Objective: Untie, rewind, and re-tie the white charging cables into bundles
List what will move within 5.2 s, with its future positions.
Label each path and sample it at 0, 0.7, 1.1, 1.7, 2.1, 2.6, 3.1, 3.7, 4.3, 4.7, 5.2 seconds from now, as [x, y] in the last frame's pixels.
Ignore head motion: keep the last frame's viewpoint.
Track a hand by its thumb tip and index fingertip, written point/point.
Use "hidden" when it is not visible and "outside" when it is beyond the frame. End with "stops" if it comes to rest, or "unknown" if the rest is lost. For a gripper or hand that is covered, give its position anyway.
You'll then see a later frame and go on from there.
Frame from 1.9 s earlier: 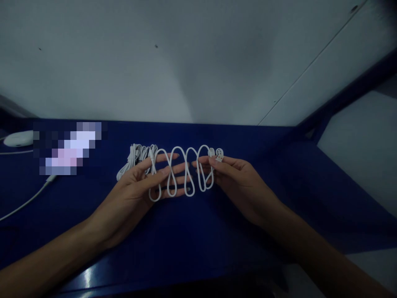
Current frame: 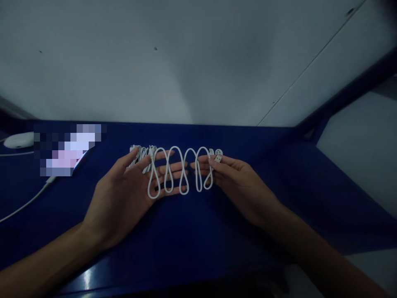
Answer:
white charging cable: [179, 171] [179, 170] [178, 171] [179, 177] [177, 192] [167, 193] [166, 200] [174, 181] [180, 185] stops
left hand: [147, 150]/[171, 150] [145, 150]/[167, 148] [148, 149]/[171, 149] [159, 155]/[183, 156] [170, 165]/[189, 164] [173, 166]/[175, 209] [168, 168]/[168, 223] [174, 173]/[169, 198] [178, 184]/[172, 206] [184, 186]/[177, 209] [178, 181]/[177, 201]
right hand: [206, 158]/[199, 160] [208, 157]/[197, 160] [205, 160]/[195, 163] [198, 169]/[189, 171] [190, 186]/[190, 179] [182, 187]/[182, 174] [156, 187]/[172, 190] [174, 186]/[172, 177] [173, 183]/[184, 189] [188, 167]/[204, 188] [184, 168]/[190, 181]

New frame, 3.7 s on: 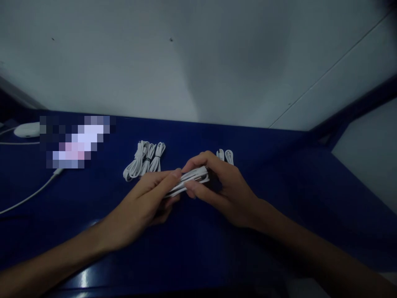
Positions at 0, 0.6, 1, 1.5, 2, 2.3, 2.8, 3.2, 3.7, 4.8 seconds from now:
white charging cable: [186, 181] [192, 186] [195, 184] [193, 185] [196, 191] [190, 194] [189, 209] [195, 202] [190, 198] [192, 199]
left hand: [186, 172]/[180, 199] [190, 185]/[182, 207] [197, 187]/[187, 211] [190, 182]/[187, 203] [192, 189]/[190, 208] [192, 185]/[184, 208] [200, 198]/[182, 225] [197, 192]/[199, 225] [196, 190]/[187, 215] [197, 191]/[192, 213]
right hand: [186, 187]/[184, 177] [185, 184]/[195, 190] [202, 168]/[219, 192] [198, 168]/[202, 183] [195, 169]/[204, 194] [190, 178]/[197, 187] [194, 190]/[203, 200] [199, 187]/[205, 201] [191, 184]/[200, 193] [197, 175]/[206, 193]

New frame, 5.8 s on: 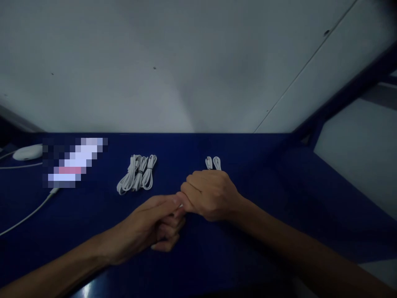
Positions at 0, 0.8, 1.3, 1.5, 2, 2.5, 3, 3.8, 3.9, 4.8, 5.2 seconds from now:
white charging cable: [181, 205] hidden hidden hidden hidden [181, 188] [167, 173] [153, 165] [153, 166] [170, 177] [172, 177]
left hand: [184, 194]/[174, 221] [181, 196]/[188, 220] [184, 196]/[175, 227] [186, 195]/[176, 226] [184, 205]/[174, 231] [178, 192]/[169, 217] [168, 178]/[159, 201] [158, 169]/[153, 191] [158, 168]/[153, 190] [170, 183]/[167, 205] [172, 185]/[169, 207]
right hand: [178, 191]/[194, 200] [178, 192]/[192, 201] [176, 191]/[193, 200] [175, 192]/[194, 199] [174, 192]/[194, 198] [193, 159]/[197, 173] [192, 183]/[195, 179] [179, 178]/[180, 181] [178, 180]/[178, 185] stops

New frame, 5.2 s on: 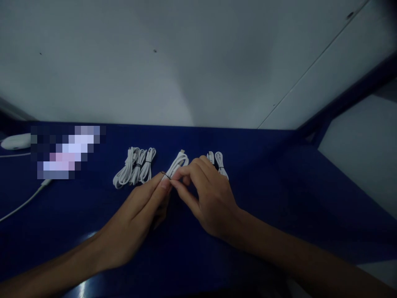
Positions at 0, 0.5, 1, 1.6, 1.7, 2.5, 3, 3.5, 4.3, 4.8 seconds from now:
white charging cable: [171, 173] [171, 174] [174, 177] [173, 185] [173, 187] [173, 182] [168, 180] [171, 180] [175, 179] [169, 177]
black twist tie: [168, 177] [170, 177] [170, 180] [169, 189] [170, 190] [169, 185] [165, 183] [168, 184] [171, 182] [173, 181]
left hand: [171, 182]/[167, 204] [172, 184]/[167, 205] [170, 178]/[151, 208] [172, 182]/[147, 215] [172, 182]/[150, 215] [169, 177]/[156, 210] [166, 174]/[145, 209] [167, 171]/[157, 206] [174, 192]/[178, 184] [170, 183]/[175, 192]
right hand: [175, 178]/[174, 183] [178, 177]/[177, 182] [175, 180]/[191, 162] [165, 197]/[165, 182] [164, 200]/[168, 186] [165, 198]/[169, 197] [171, 184]/[166, 194] [171, 180]/[170, 202] [175, 180]/[179, 202] [176, 181]/[177, 204]

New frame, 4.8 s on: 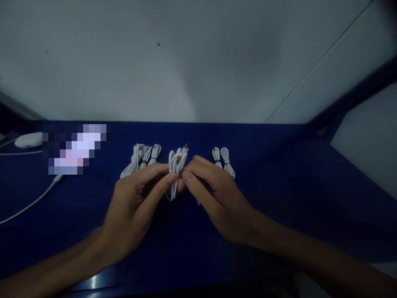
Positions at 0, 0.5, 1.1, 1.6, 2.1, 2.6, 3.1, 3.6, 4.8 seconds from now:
white charging cable: [176, 171] [176, 173] [176, 173] [177, 178] [176, 177] [177, 176] [178, 179] [176, 177] [175, 171]
left hand: [176, 177]/[182, 186] [178, 177]/[182, 180] [180, 177]/[182, 184] [182, 177]/[188, 173] [177, 183]/[185, 166] [178, 175]/[183, 174] [175, 175]/[180, 154] [181, 180]/[181, 177] [180, 173]/[179, 176]
right hand: [182, 175]/[184, 198] [181, 178]/[185, 195] [180, 179]/[183, 198] [182, 183]/[187, 201] [185, 176]/[197, 194] [182, 181]/[198, 197] [181, 177]/[195, 193] [181, 177]/[194, 194] [181, 176]/[184, 175]

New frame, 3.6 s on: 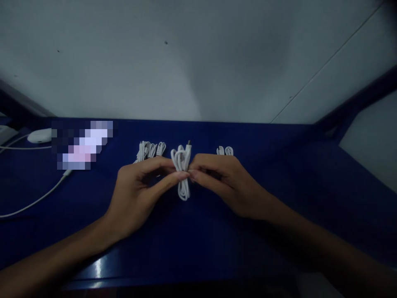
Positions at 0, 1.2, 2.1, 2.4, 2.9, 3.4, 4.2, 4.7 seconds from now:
black twist tie: [188, 172] [187, 167] [186, 169] [185, 169] [189, 162] [188, 168] stops
left hand: [187, 176]/[187, 173] [187, 169]/[185, 172] [185, 167]/[179, 156] [185, 163]/[185, 152] [184, 175]/[189, 162] [183, 173]/[186, 167] [182, 167]/[189, 170] [184, 166]/[187, 175]
right hand: [188, 173]/[200, 189] [188, 172]/[191, 171] [193, 166]/[189, 174] [193, 167]/[189, 173] [192, 163]/[192, 166] [191, 168]/[192, 173] [191, 169]/[192, 176] [190, 166]/[191, 170]

